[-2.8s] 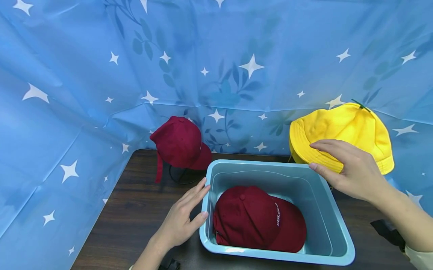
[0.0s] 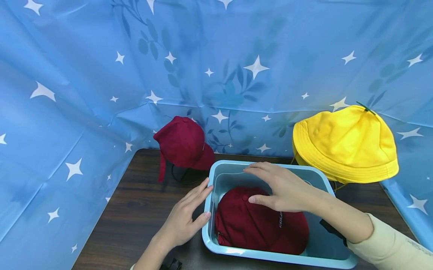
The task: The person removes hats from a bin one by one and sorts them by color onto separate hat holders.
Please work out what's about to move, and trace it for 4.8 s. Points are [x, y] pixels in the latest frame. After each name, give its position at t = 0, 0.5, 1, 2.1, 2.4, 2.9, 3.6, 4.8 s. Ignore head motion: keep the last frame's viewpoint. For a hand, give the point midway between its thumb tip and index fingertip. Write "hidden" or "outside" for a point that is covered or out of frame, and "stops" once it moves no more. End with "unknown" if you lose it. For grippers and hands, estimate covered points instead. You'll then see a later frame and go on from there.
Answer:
maroon baseball cap: [260, 221] [260, 221] [260, 221] [259, 221] [259, 221] [258, 218] [258, 214] [262, 204]
right hand: [250, 186] [249, 196] [251, 203] [252, 203] [252, 202] [254, 199] [259, 194] [274, 184]

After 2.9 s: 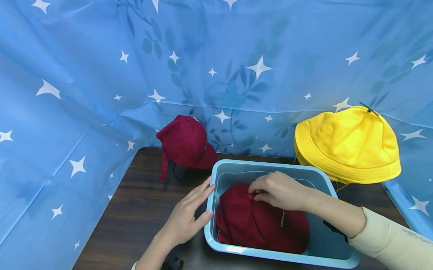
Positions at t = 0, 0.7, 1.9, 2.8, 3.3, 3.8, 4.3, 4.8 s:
maroon baseball cap: [260, 218] [260, 213] [265, 203] [268, 180] [260, 159] [254, 141] [241, 132] [225, 121]
right hand: [256, 198] [262, 193] [277, 183] [289, 159] [282, 135] [273, 115] [260, 104] [247, 94]

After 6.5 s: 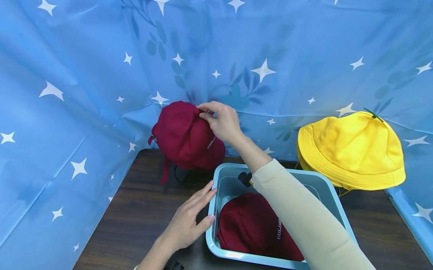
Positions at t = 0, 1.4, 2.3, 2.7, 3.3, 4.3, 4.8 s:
maroon baseball cap: [188, 135] [187, 145] stops
right hand: [202, 111] [202, 124] [234, 120] [248, 130] [248, 161] [246, 196] [249, 207]

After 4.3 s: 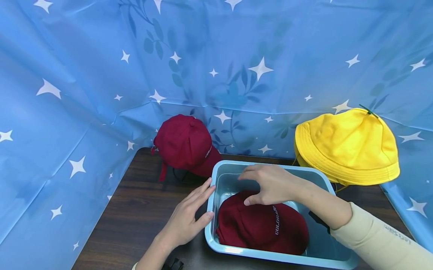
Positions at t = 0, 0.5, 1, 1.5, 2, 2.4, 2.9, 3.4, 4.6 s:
maroon baseball cap: [260, 223] [260, 223] [260, 223] [260, 223] [261, 223] [261, 223] [261, 221] [263, 218] [264, 209]
right hand: [244, 193] [248, 204] [250, 212] [254, 216] [256, 216] [256, 214] [261, 208] [270, 205] [278, 193]

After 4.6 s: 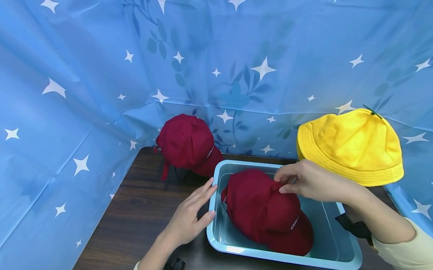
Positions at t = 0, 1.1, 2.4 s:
maroon baseball cap: [267, 209] [262, 176] hidden
right hand: [281, 193] [291, 159] unknown

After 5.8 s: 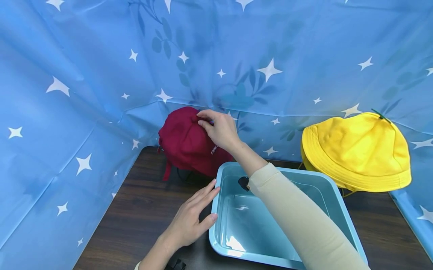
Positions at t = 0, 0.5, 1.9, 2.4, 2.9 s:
right hand: [201, 118] [202, 123] [249, 133] [279, 146] unknown

